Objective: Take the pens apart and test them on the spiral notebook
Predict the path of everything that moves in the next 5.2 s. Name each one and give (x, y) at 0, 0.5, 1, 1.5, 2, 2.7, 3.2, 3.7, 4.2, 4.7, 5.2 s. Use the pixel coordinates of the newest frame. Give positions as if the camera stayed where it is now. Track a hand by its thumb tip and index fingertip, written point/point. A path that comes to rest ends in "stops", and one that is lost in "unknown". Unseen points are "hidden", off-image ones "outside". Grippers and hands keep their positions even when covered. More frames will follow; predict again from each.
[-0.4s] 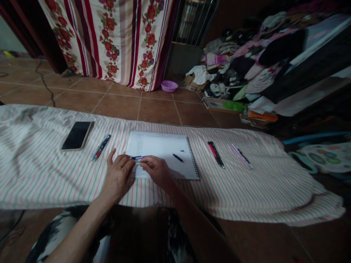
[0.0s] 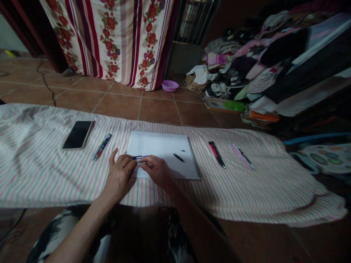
purple pen barrel: (138, 157) (138, 157) (138, 157) (138, 157) (138, 157) (138, 157) (145, 155) (144, 157) (144, 158) (146, 156) (148, 157)
thin white ink refill: (141, 164) (142, 164) (142, 164) (141, 163) (141, 164) (152, 156) (158, 159) (171, 152) (168, 152) stops
left hand: (133, 169)/(139, 165) (135, 171)/(139, 167) (135, 172)/(139, 166) (134, 168)/(137, 165) (134, 168)/(138, 166) (146, 161)/(149, 161) (148, 159)/(151, 157) (143, 160)/(146, 155) (143, 159)/(146, 157) (146, 159)/(147, 156) (148, 159)/(149, 158)
right hand: (140, 164)/(138, 164) (141, 165)/(138, 165) (141, 166)/(138, 164) (141, 165)/(138, 162) (142, 165)/(138, 164) (152, 158)/(150, 157) (164, 152)/(163, 154) (180, 145)/(178, 146) (178, 146)/(176, 148) (178, 145)/(176, 146) (175, 145)/(173, 147)

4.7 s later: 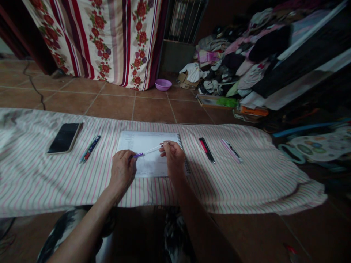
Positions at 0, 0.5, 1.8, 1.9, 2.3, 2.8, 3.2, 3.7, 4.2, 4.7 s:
purple pen barrel: (136, 156) (138, 156) (137, 155) (137, 156) (130, 153) (127, 154) (130, 155) stops
left hand: (135, 158)/(136, 156) (136, 158)/(138, 157) (136, 158)/(139, 156) (136, 158)/(139, 156) (128, 156)/(131, 153) (125, 156)/(128, 153) (128, 158)/(132, 154) (128, 159)/(132, 155) (126, 162)/(132, 156) (126, 162)/(133, 157)
right hand: (165, 142)/(164, 144) (162, 143)/(162, 144) (154, 147)/(154, 147) (155, 146)/(154, 147) (170, 141)/(168, 143) (167, 142)/(166, 144) (164, 143)/(162, 145) (159, 144)/(159, 146) stops

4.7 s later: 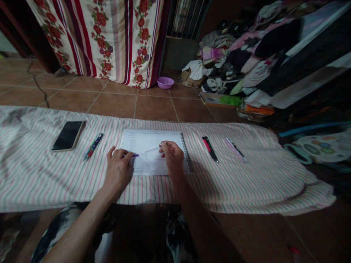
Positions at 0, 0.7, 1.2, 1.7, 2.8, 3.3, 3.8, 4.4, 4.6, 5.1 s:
thin white ink refill: (154, 149) (151, 151) (150, 158) (146, 153) (141, 154) (139, 156) (148, 154) (149, 145) stops
left hand: (129, 160)/(135, 155) (127, 158)/(132, 156) (126, 158)/(130, 156) (126, 158)/(130, 156) (131, 160)/(132, 153) (133, 158)/(137, 155) (131, 155)/(131, 154) (136, 155)/(134, 154) stops
right hand: (163, 142)/(162, 144) (162, 144)/(161, 145) (153, 146)/(153, 148) (145, 153)/(144, 154) (141, 155)/(141, 154) (138, 158)/(138, 158) (148, 142)/(149, 143) (157, 137)/(156, 140) (155, 137)/(155, 140) (154, 138)/(154, 142)

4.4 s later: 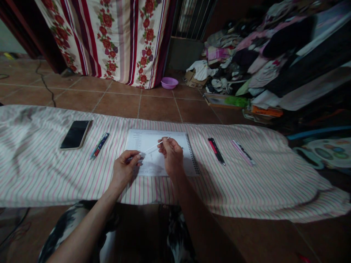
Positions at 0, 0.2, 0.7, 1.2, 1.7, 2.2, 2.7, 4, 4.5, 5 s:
right hand: (163, 138)/(163, 140) (162, 138)/(162, 141) (160, 139)/(160, 142) (160, 139)/(160, 143) (160, 139)/(160, 143) (160, 140)/(159, 142) (159, 141)/(158, 142) (151, 147)/(150, 147) (152, 149)/(150, 149) (151, 150)/(148, 151)

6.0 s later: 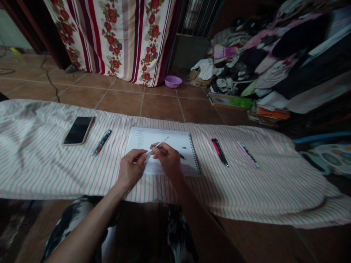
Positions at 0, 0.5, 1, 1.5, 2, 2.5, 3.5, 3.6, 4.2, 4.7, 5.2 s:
thin white ink refill: (159, 145) (158, 147) (161, 148) (161, 149) (162, 150) (161, 149) (166, 148) (168, 148) (168, 148) (166, 148) (163, 149)
left hand: (146, 156)/(147, 153) (146, 156)/(147, 153) (145, 156)/(147, 153) (145, 156)/(148, 154) (146, 156)/(147, 154) (147, 156)/(148, 155) (140, 155)/(142, 152) (141, 158)/(142, 153) (137, 154)/(139, 151) (139, 155)/(141, 154) (141, 156)/(144, 154)
right hand: (153, 148)/(151, 148) (151, 150)/(151, 150) (149, 152)/(150, 152) (149, 152)/(151, 152) (149, 152)/(152, 152) (149, 153)/(152, 153) (157, 148)/(160, 151) (156, 148)/(160, 151) (156, 148)/(159, 150) (154, 150)/(157, 151) (151, 151)/(154, 152)

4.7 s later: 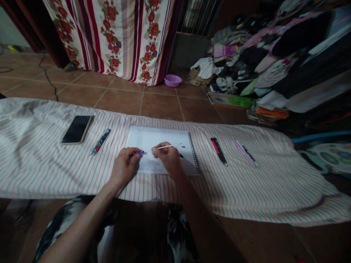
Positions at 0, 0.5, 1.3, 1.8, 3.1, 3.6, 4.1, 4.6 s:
thin white ink refill: (165, 147) (162, 147) (160, 148) (157, 146) (155, 147) (154, 147) (154, 147) (149, 143)
left hand: (138, 154)/(140, 153) (140, 155)/(143, 153) (144, 157)/(145, 154) (144, 157)/(146, 154) (146, 155)/(146, 154) (146, 155)/(147, 154) (148, 155)/(147, 153) (145, 151)/(143, 149)
right hand: (153, 149)/(156, 150) (150, 150)/(153, 151) (148, 152)/(150, 154) (148, 151)/(150, 148) (153, 145)/(148, 145) (154, 145)/(149, 147) (153, 146)/(149, 147) (163, 145)/(161, 142)

